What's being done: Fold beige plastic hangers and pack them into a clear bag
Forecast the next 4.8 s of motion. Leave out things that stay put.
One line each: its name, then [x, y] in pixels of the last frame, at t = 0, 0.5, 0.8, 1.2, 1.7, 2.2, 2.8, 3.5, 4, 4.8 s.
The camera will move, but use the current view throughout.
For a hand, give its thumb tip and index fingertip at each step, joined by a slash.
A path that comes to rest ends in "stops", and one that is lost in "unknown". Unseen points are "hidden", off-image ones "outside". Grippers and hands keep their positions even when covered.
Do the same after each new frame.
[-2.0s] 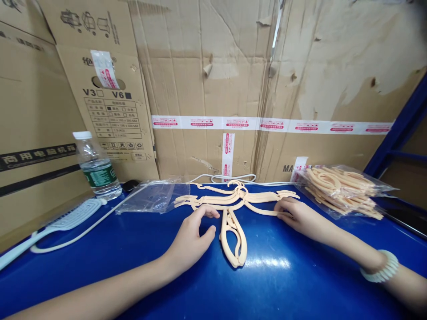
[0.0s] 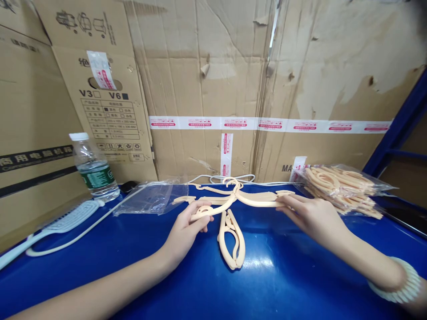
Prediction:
beige folding plastic hanger: [232, 240] [232, 240] [232, 240] [232, 240] [232, 240] [232, 240] [232, 240] [232, 240] [232, 240] [230, 228]
beige folding plastic hanger: [236, 196] [234, 197] [235, 198] [236, 201] [239, 206] [243, 233] [240, 242] [241, 240] [242, 232] [267, 230]
left hand: [211, 216]/[213, 206] [211, 215]/[212, 206] [210, 215]/[212, 207] [211, 213]/[211, 209] [213, 210]/[209, 206] [219, 216]/[215, 206] [228, 228]/[225, 219] [229, 241]/[231, 238] [229, 234]/[234, 226] [238, 276]/[255, 254]
right hand: [279, 206]/[279, 206] [277, 208]/[270, 207] [271, 215]/[268, 207] [273, 211]/[270, 207] [278, 207]/[273, 200] [271, 210]/[270, 198] [261, 235]/[251, 235] [262, 259]/[241, 229] [266, 264]/[243, 225] [264, 224]/[255, 209]

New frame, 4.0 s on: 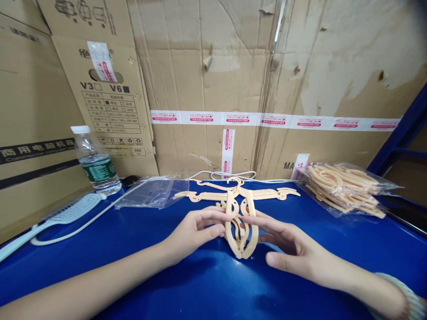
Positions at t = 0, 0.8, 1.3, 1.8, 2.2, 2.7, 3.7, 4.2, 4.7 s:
beige folding plastic hanger: [233, 233] [230, 223] [231, 231] [224, 227] [220, 232] stops
beige folding plastic hanger: [242, 227] [267, 225] [255, 236] [249, 233] [247, 232] stops
left hand: [229, 229]/[234, 221] [237, 270]/[254, 248] [235, 261]/[248, 262] [225, 250]/[240, 251] [197, 234]/[214, 225] [196, 238]/[213, 228] [200, 215]/[200, 212] stops
right hand: [266, 258]/[243, 220] [264, 220]/[255, 205] [258, 259]/[247, 221] [255, 258]/[245, 226] [254, 258]/[247, 231] [255, 259]/[248, 235] [280, 203]/[274, 196] [280, 205]/[268, 198] [277, 204]/[270, 203]

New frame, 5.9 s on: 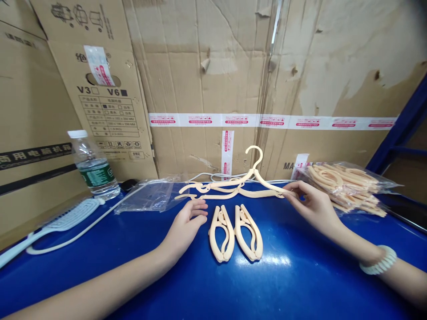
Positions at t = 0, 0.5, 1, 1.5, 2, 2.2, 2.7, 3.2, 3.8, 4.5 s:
beige folding plastic hanger: [254, 172] [236, 190] [236, 190] [237, 191] [242, 215] [242, 226] [237, 229] [237, 230] [241, 226] [246, 226]
left hand: [206, 216]/[206, 203] [212, 211]/[213, 197] [210, 207]/[211, 198] [211, 207]/[212, 197] [211, 204]/[205, 193] [216, 208]/[212, 206] [223, 217]/[221, 215] [222, 220]/[215, 220] [226, 233]/[226, 226] [233, 242]/[237, 225]
right hand: [284, 194]/[283, 194] [277, 205]/[273, 202] [281, 202]/[278, 200] [278, 203]/[271, 189] [281, 200]/[276, 190] [280, 201]/[285, 195] [269, 246]/[254, 233] [272, 260]/[250, 233] [269, 255]/[248, 226] [265, 260]/[244, 222]

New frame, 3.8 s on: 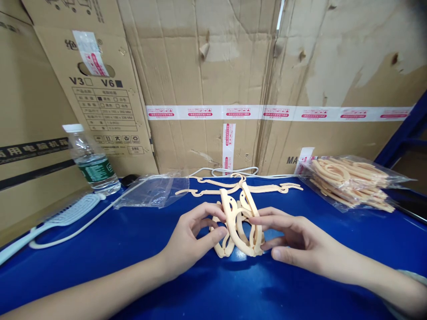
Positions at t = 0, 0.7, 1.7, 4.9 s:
beige folding plastic hanger: [242, 223] [246, 222] [246, 221] [274, 223]
left hand: [226, 229]/[226, 222] [234, 239]/[238, 221] [232, 238]/[235, 213] [215, 221]/[218, 209]
right hand: [272, 253]/[250, 222] [267, 258]/[245, 218] [277, 282]/[249, 225] unknown

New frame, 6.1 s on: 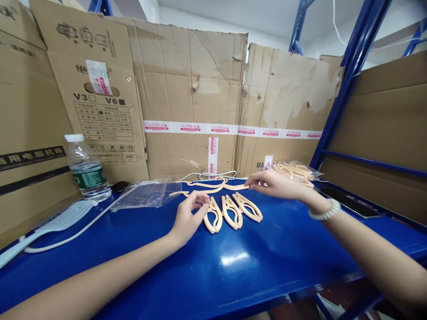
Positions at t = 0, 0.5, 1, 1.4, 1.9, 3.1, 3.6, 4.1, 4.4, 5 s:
beige folding plastic hanger: [223, 186] [224, 186] [224, 185] [224, 183] [232, 169] [223, 179] [222, 179] [222, 182] [221, 181] [225, 183]
left hand: [210, 204]/[209, 200] [207, 201]/[206, 200] [206, 200]/[205, 199] [205, 200]/[203, 199] [202, 198]/[201, 197] [203, 192]/[198, 183] [199, 190]/[198, 190] [196, 188]/[194, 186] [197, 188]/[194, 186] [202, 191]/[199, 190]
right hand: [252, 196]/[244, 191] [247, 189]/[242, 188] [247, 188]/[246, 190] [248, 187]/[247, 188] [256, 178]/[255, 178] [248, 189]/[249, 192] [250, 188]/[246, 189] [254, 181]/[253, 182] [253, 181]/[248, 180] [255, 178]/[252, 174]

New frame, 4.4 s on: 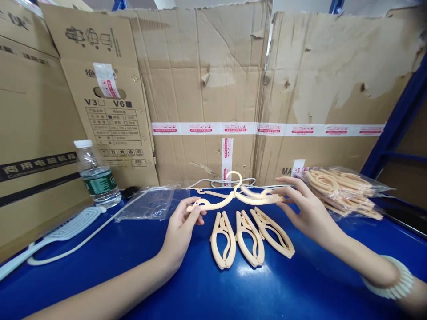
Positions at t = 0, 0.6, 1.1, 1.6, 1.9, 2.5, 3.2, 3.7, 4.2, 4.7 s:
beige folding plastic hanger: [235, 195] [239, 198] [247, 235] [236, 236] [235, 237] [235, 239] [234, 250] [232, 248] [202, 231] [200, 246]
left hand: [202, 204]/[200, 200] [208, 209]/[206, 205] [216, 218]/[214, 213] [219, 220]/[215, 206] [220, 219]/[210, 207] [221, 224]/[218, 217] [224, 227]/[220, 223] [226, 228]/[221, 226] [206, 206]/[207, 203] [201, 217]/[204, 215]
right hand: [280, 199]/[272, 196] [283, 195]/[278, 188] [275, 199]/[277, 196] [259, 241]/[243, 224] [257, 251]/[239, 227] [257, 258]/[238, 230] [263, 280]/[240, 246] [261, 290]/[236, 244] [263, 234]/[250, 223] [265, 212]/[261, 210]

